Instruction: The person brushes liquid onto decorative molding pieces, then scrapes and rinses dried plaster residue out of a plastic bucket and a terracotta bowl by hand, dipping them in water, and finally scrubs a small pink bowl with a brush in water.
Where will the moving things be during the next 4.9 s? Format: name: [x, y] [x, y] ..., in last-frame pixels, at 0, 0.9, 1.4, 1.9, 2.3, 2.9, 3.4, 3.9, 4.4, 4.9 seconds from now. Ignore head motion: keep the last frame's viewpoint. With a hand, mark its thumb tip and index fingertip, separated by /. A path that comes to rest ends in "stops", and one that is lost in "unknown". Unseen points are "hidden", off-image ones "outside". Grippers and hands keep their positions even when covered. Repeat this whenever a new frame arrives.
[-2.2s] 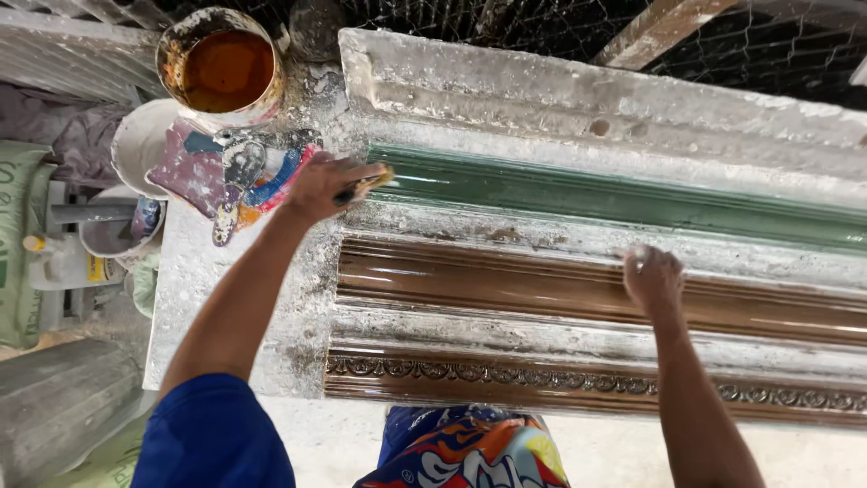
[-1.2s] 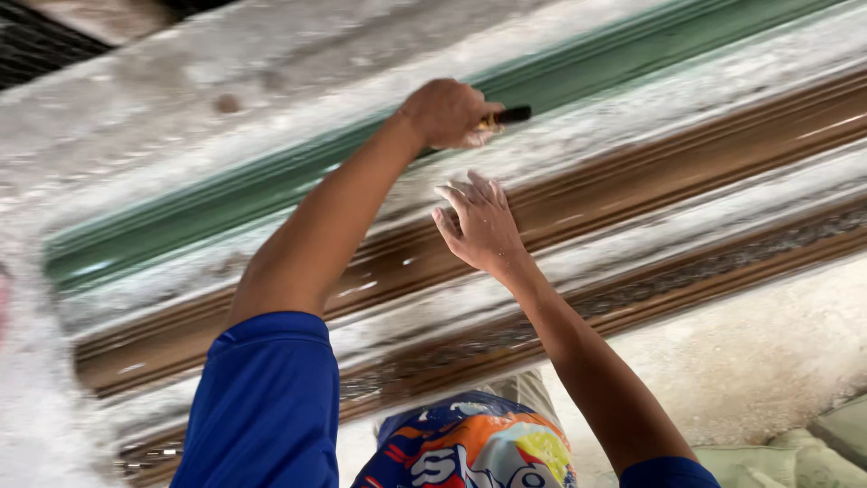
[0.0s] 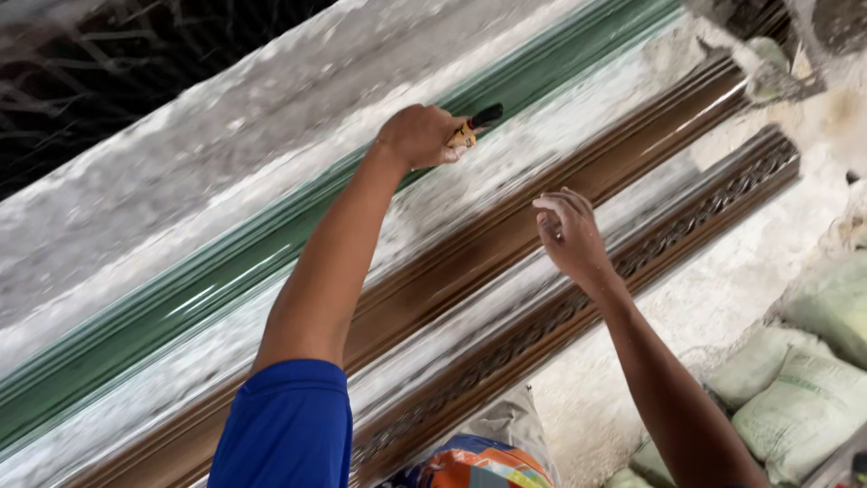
paintbrush with black-tipped handle: [465, 133] outside outside [360, 133] [159, 248] outside outside outside outside outside
left hand: [460, 157]/[465, 137] [698, 4]/outside outside [368, 131]/[353, 118] [157, 259]/[149, 237] outside outside outside outside outside
right hand: [542, 214]/[540, 199] [592, 118]/[606, 93] [611, 95]/[608, 83] [580, 99]/[572, 94] [344, 265]/[338, 256] [71, 421]/[80, 406] outside/[8, 455] outside/[11, 437] outside/[0, 462] outside/[38, 458]

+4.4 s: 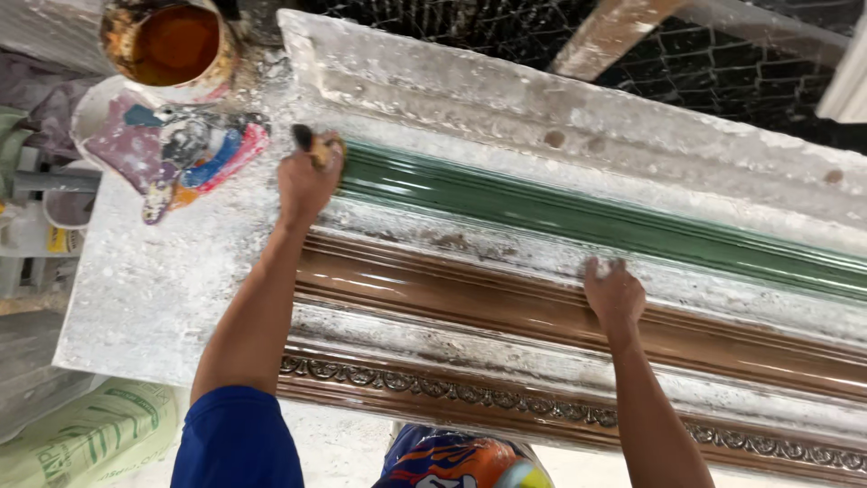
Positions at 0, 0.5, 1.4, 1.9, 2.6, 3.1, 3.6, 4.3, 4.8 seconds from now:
paintbrush with black-tipped handle: [320, 152] [581, 198] outside outside outside outside outside [791, 354] [570, 303]
left hand: [340, 144]/[336, 135] [595, 190]/[581, 174] outside/[865, 253] outside outside outside outside [779, 337]/[757, 322] [567, 294]/[546, 281]
right hand: [590, 256]/[611, 264] [685, 302]/[680, 291] outside outside outside outside outside [825, 385]/[803, 375] [625, 330]/[611, 323]

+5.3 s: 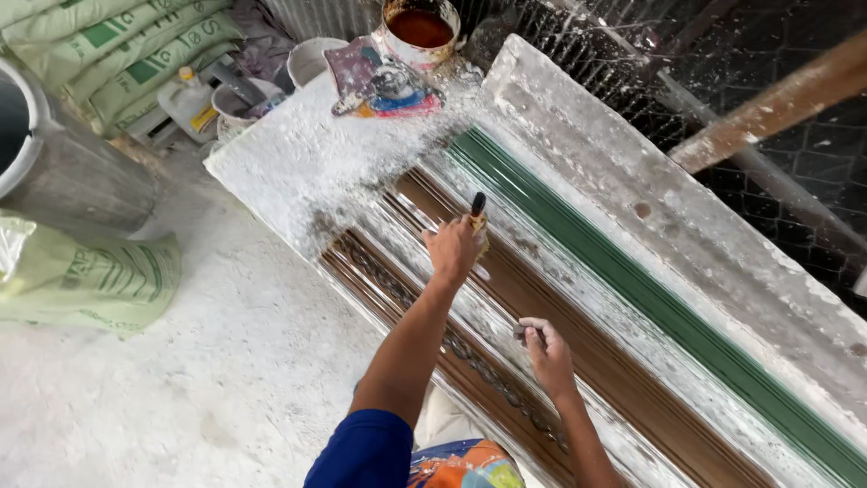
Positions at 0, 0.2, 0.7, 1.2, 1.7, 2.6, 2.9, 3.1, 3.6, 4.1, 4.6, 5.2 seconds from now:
paintbrush with black-tipped handle: [478, 224] [432, 184] [358, 58] [444, 28] [430, 13] stops
plaster-coated terracotta-colored plastic bucket: [316, 65] [316, 65] [316, 65] [316, 65] [316, 65] [309, 81] [280, 85] [279, 121] [293, 152] [267, 128] [280, 131] [245, 112]
small black rectangular plastic container: hidden hidden hidden [337, 90] [337, 90] [306, 83] [270, 88] [270, 129] [281, 161] [286, 162] [284, 130] [264, 107]
left hand: [486, 236]/[475, 219] [439, 195]/[427, 177] [375, 62]/[367, 52] [455, 36]/[453, 39] [367, 50]/[372, 41] [263, 93]/[270, 100] [191, 86]/[205, 96] [194, 133]/[208, 143] [194, 154]/[203, 174] [184, 122]/[189, 134] [185, 100]/[210, 120] [227, 77]/[231, 63]
right hand: [529, 329]/[522, 323] [518, 310]/[512, 304] [461, 230]/[457, 228] [409, 239]/[410, 240] [391, 225]/[392, 229] [364, 172]/[365, 173] [344, 82]/[347, 75] [331, 105]/[338, 92] [350, 147]/[355, 133] [289, 179]/[284, 132] [279, 143]/[298, 93] [268, 77]/[298, 77]

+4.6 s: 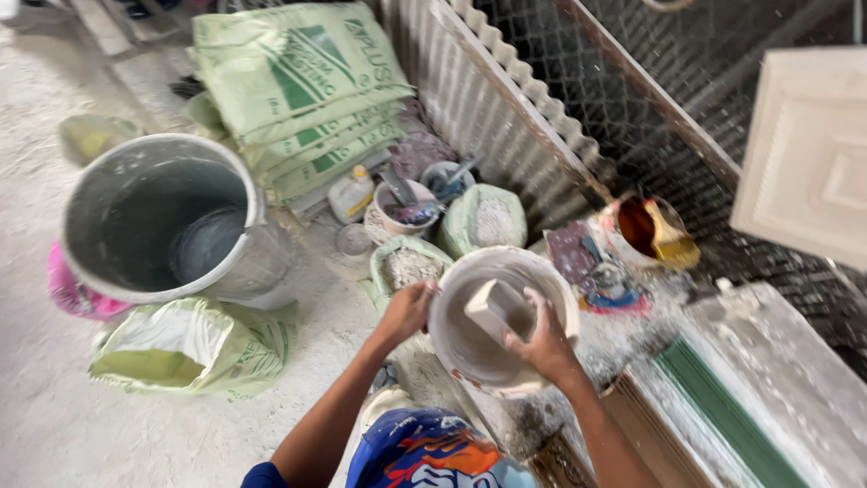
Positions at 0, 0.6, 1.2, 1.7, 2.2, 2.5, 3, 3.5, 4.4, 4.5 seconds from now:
small black rectangular plastic container: [499, 310] [518, 320] [509, 326] [504, 320] [510, 315] [508, 317] [502, 303] [512, 317] [521, 313] [522, 314]
left hand: [432, 283]/[441, 296] [512, 309]/[502, 279] [515, 312]/[493, 282] [504, 295]/[489, 295] [522, 325]/[497, 280] [530, 334]/[502, 283] [521, 317]/[498, 277] [508, 309]/[510, 285] [484, 292]/[497, 271] [493, 289]/[499, 270]
right hand: [504, 336]/[527, 288] [557, 324]/[553, 296] [531, 315]/[530, 317] [540, 309]/[506, 302] [540, 313]/[498, 313] [508, 328]/[489, 325] [514, 334]/[505, 327] [505, 345]/[532, 295] [511, 342]/[548, 306] [514, 342]/[551, 307]

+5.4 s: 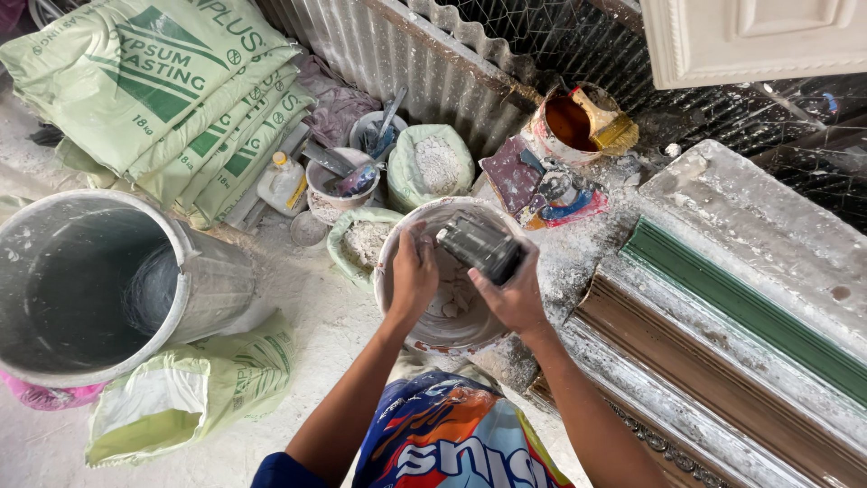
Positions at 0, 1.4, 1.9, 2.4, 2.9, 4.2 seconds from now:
small black rectangular plastic container: [480, 247] [474, 251] [474, 263] [480, 253] [474, 271] [458, 252]
left hand: [428, 238]/[427, 226] [424, 240]/[406, 201] [454, 251]/[444, 206] [436, 223]/[450, 214] [474, 251]/[464, 244] [444, 236]/[450, 209]
right hand: [472, 274]/[507, 233] [466, 289]/[491, 234] [502, 229]/[473, 256] [515, 228]/[482, 261] [511, 232]/[486, 237] [476, 275]/[475, 227]

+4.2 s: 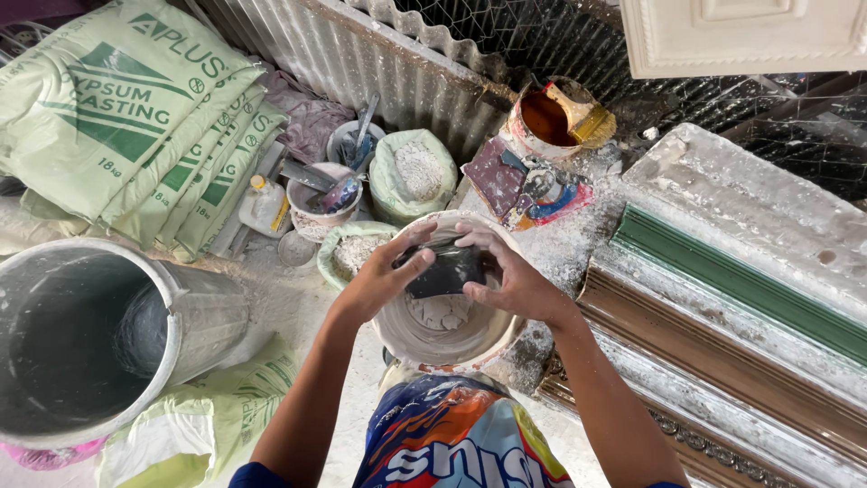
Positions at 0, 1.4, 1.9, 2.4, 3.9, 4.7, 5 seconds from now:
plaster-coated terracotta-colored plastic bucket: [448, 289] [454, 293] [455, 292] [455, 294] [438, 293] [420, 285] [420, 288]
small black rectangular plastic container: [446, 268] [533, 257] [533, 257] [533, 257] [533, 257] [526, 260] [541, 236]
left hand: [430, 253]/[433, 224] [381, 259]/[384, 248] [431, 249]/[415, 231] [401, 275]/[394, 249] [416, 272]/[417, 237] [372, 263]/[351, 226] [376, 266]/[348, 233]
right hand: [466, 290]/[460, 239] [560, 274]/[547, 296] [495, 255]/[509, 233] [514, 255]/[519, 226] [499, 253]/[508, 227] [532, 259]/[550, 245] [551, 244]/[560, 245]

